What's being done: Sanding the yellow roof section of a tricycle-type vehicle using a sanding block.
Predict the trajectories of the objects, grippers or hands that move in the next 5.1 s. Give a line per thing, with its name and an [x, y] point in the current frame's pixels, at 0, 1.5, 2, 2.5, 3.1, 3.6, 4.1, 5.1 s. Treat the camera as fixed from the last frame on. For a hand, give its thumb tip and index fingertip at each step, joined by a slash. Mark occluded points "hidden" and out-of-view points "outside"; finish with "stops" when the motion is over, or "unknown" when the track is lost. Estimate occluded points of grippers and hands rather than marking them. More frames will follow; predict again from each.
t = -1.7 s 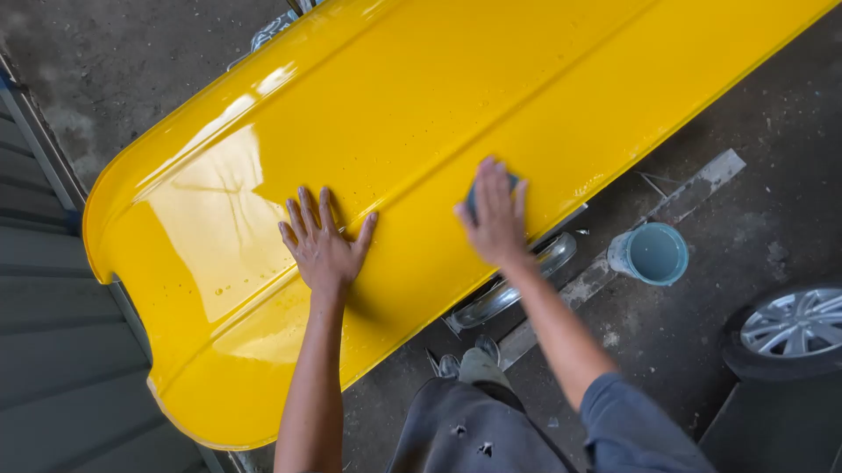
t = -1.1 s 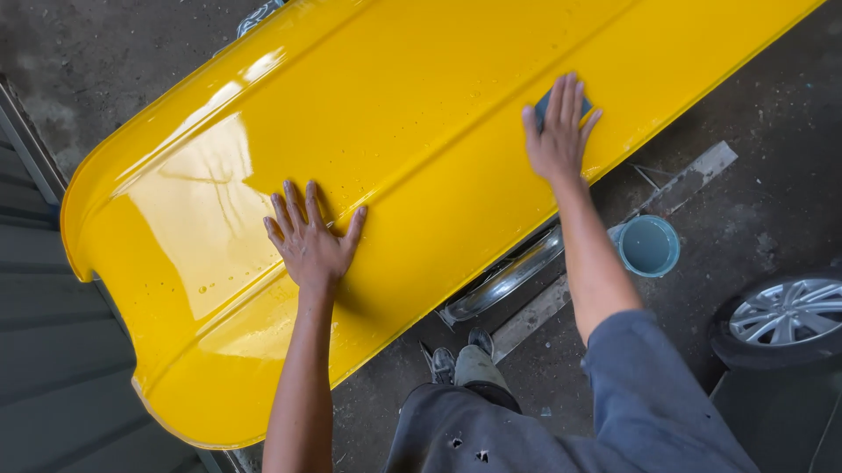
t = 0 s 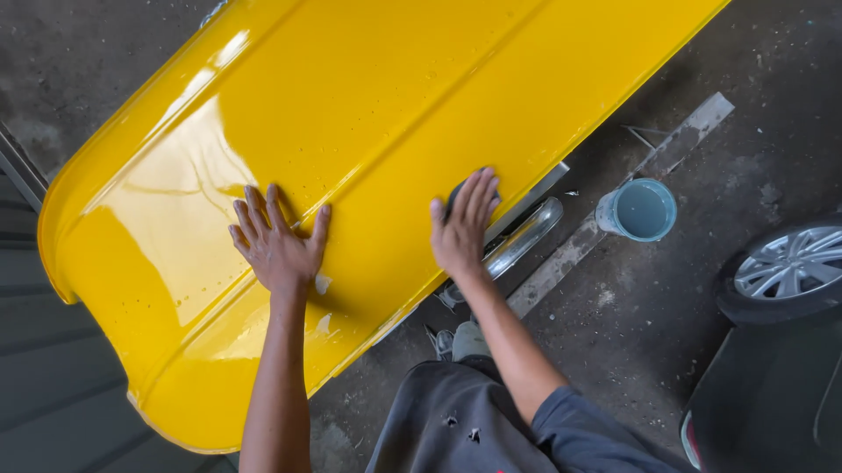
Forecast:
blue-grey sandpaper block: [462, 201] [492, 172] [466, 200] [498, 161] [568, 91] [573, 87] [527, 139] [459, 211]
right hand: [440, 198]/[486, 168] [464, 179]/[512, 158] [446, 202]/[494, 177] [472, 172]/[519, 143] [538, 96]/[587, 82] [546, 88]/[593, 73] [507, 141]/[549, 122] [444, 219]/[485, 189]

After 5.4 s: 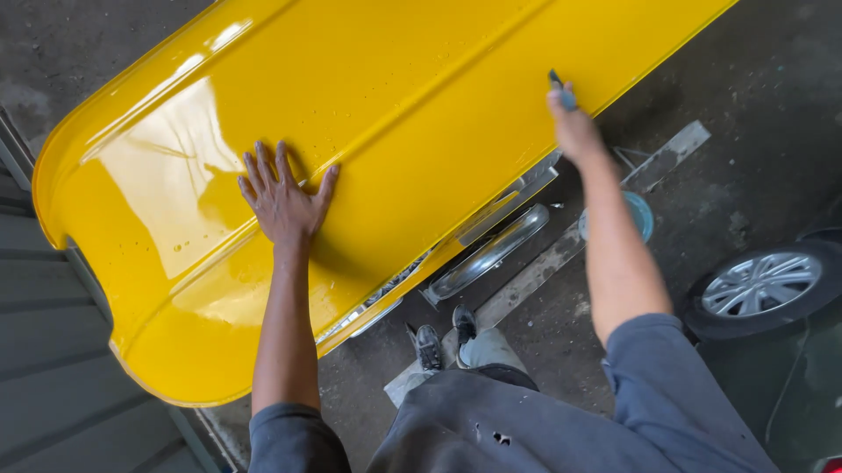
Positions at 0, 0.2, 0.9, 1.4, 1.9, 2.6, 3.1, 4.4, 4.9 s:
blue-grey sandpaper block: [562, 92] [601, 111] [562, 222] [436, 201] [413, 179] [503, 110] [445, 190] [397, 269] [380, 277]
left hand: [335, 170]/[277, 144] [329, 179]/[281, 156] [541, 221]/[558, 194] [457, 199]/[414, 166] [439, 153]/[399, 155] [504, 107]/[471, 107] [449, 167]/[424, 200] [390, 242]/[378, 291] [379, 243]/[364, 289]
right hand: [554, 94]/[565, 83] [615, 96]/[606, 95] [561, 206]/[549, 202] [609, 27]/[608, 15] outside outside outside [471, 92]/[449, 53] [473, 87]/[451, 49]

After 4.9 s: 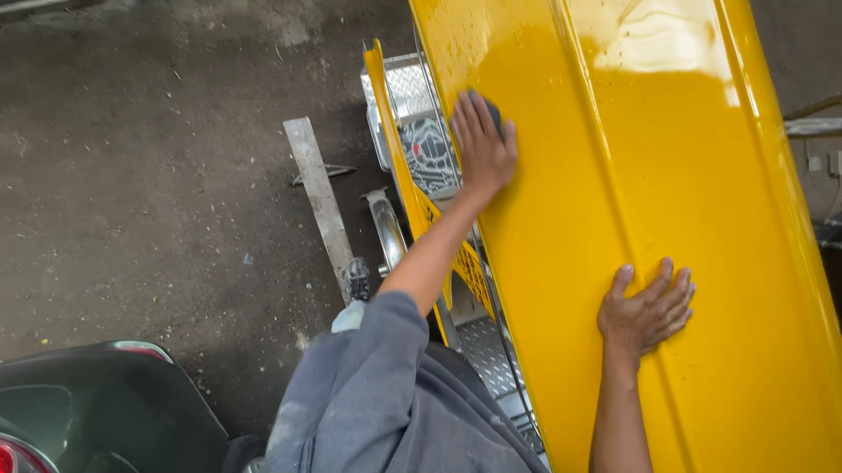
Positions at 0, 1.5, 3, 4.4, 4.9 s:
blue-grey sandpaper block: [485, 124] [502, 186] [500, 154] [507, 204] [504, 171]
left hand: [518, 134]/[481, 103] [523, 201]/[488, 167] [519, 166]/[482, 133] [527, 212]/[491, 175] [525, 189]/[488, 153]
right hand: [626, 271]/[668, 262] [622, 258]/[665, 251] [625, 255]/[668, 248] [625, 245]/[667, 236] [631, 245]/[673, 237]

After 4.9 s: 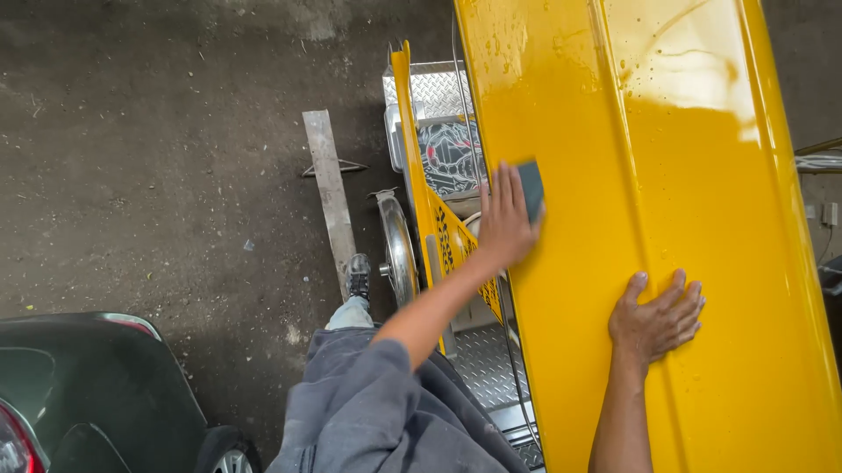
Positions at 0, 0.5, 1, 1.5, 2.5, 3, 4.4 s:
blue-grey sandpaper block: [525, 192] [512, 143] [528, 120] [533, 84] [561, 194] [543, 212] [541, 226]
left hand: [543, 211]/[511, 172] [531, 155]/[494, 123] [546, 131]/[514, 92] [558, 111]/[526, 70] [569, 218]/[547, 170] [559, 236]/[535, 183] [549, 233]/[530, 184]

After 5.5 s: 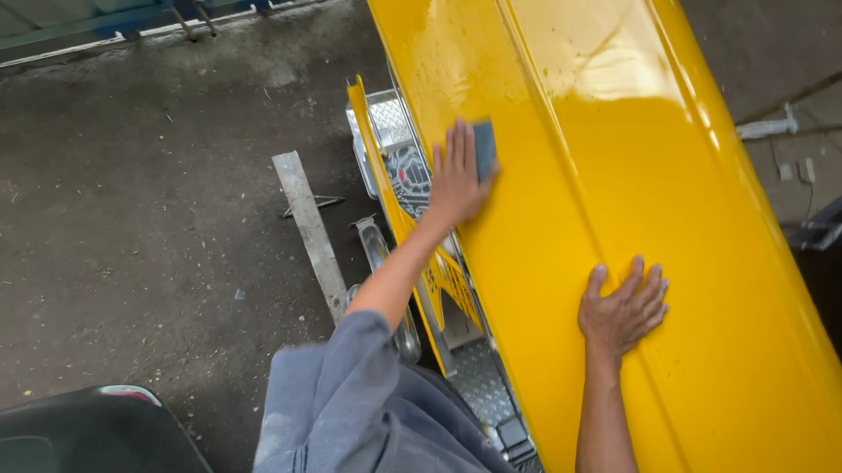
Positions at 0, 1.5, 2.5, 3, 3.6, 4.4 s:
blue-grey sandpaper block: [479, 151] [529, 199] [512, 210] [492, 164] [479, 181] [492, 104]
left hand: [496, 167]/[465, 129] [548, 222]/[521, 168] [521, 227]/[507, 178] [504, 185]/[481, 140] [499, 196]/[463, 162] [512, 120]/[479, 79]

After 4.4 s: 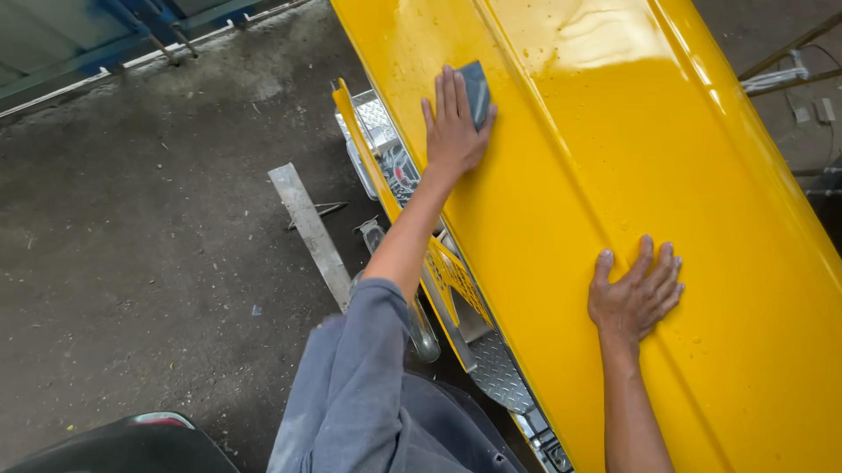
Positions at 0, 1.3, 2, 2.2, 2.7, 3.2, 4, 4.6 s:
blue-grey sandpaper block: [471, 96] [477, 231] [475, 100] [511, 189] [518, 192] [510, 197] [486, 78] [482, 67]
left hand: [494, 110]/[454, 72] [461, 206]/[480, 218] [449, 94]/[439, 62] [447, 92]/[443, 58] [448, 91]/[444, 59] [447, 90]/[440, 59] [440, 89]/[434, 59] [440, 90]/[434, 60]
right hand: [608, 257]/[650, 242] [470, 242]/[486, 232] [458, 131]/[486, 86] [490, 216]/[513, 165] [495, 218]/[524, 170] [488, 221]/[513, 171] [464, 101]/[488, 62] [463, 94]/[482, 53]

